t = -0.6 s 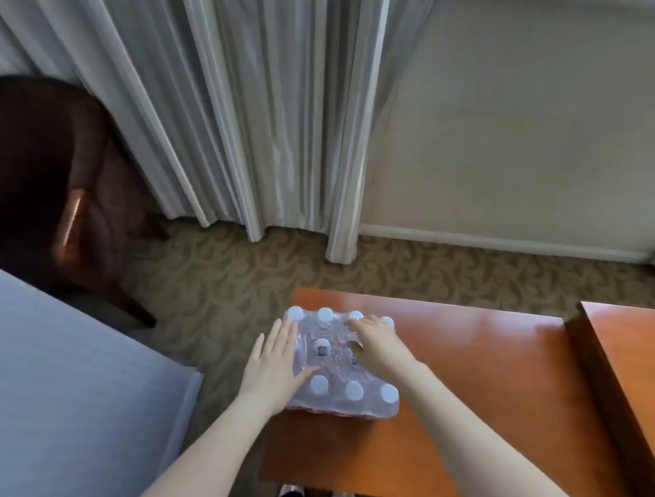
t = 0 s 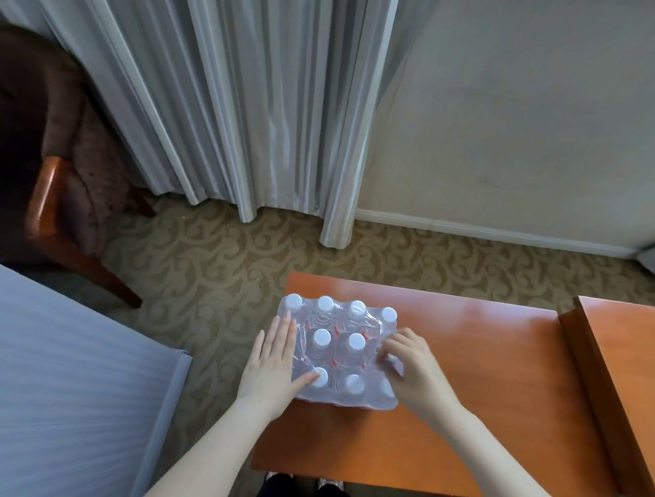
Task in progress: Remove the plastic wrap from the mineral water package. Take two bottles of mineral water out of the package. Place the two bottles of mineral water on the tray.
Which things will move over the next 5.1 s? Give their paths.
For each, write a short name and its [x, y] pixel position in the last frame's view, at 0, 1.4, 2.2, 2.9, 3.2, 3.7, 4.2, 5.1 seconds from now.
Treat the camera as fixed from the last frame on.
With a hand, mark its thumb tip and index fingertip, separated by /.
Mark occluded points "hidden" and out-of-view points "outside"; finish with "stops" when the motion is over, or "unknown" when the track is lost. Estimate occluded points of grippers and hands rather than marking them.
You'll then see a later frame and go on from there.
clear water bottle with white cap: [321, 342] [319, 333] [329, 327] [295, 294] [297, 300] [290, 283] [315, 255] outside
clear water bottle with white cap: [354, 346] [354, 346] [354, 346] [354, 346] [346, 347] [374, 304] [453, 296] hidden
left hand: [318, 372]/[290, 316] [318, 366]/[290, 333] [358, 303]/[368, 291] [323, 263]/[315, 260] [326, 266]/[317, 265] [321, 238]/[313, 240] [371, 186]/[356, 200] unknown
right hand: [392, 369]/[383, 368] [316, 329]/[330, 317] [315, 291]/[337, 280] [343, 353]/[360, 336] [344, 350]/[358, 342] [374, 276]/[394, 274] [491, 190]/[488, 208] unknown

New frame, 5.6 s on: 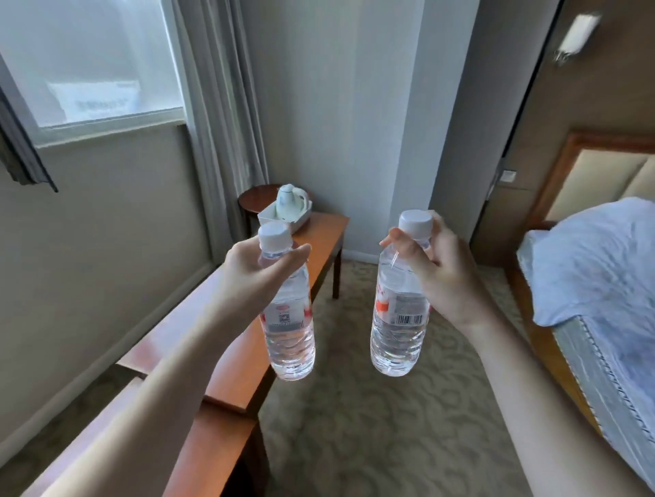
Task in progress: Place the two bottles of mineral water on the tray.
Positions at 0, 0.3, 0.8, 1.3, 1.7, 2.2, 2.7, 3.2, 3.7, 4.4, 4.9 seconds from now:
clear water bottle with white cap: [287, 305] [364, 244] [371, 177] [353, 157] [328, 155] [294, 161] [274, 180] [266, 196] stops
clear water bottle with white cap: [402, 297] [446, 247] [421, 173] [385, 145] [352, 144] [308, 151] [283, 172] [271, 192] stops
left hand: [305, 246]/[301, 259] [385, 199]/[377, 215] [383, 149]/[381, 161] [361, 135]/[355, 146] [331, 139]/[328, 147] [294, 150]/[293, 155] [276, 174]/[271, 176] [270, 192]/[263, 193] [271, 194]/[258, 197] [263, 193]/[259, 193] [263, 192]/[260, 195]
right hand: [390, 229]/[394, 234] [440, 197]/[441, 203] [421, 140]/[425, 149] [381, 124]/[383, 131] [346, 128]/[345, 133] [301, 142]/[300, 146] [277, 168]/[277, 169] [269, 192]/[266, 189] [269, 194]/[268, 192] [269, 190]/[267, 190] [265, 189]/[266, 188]

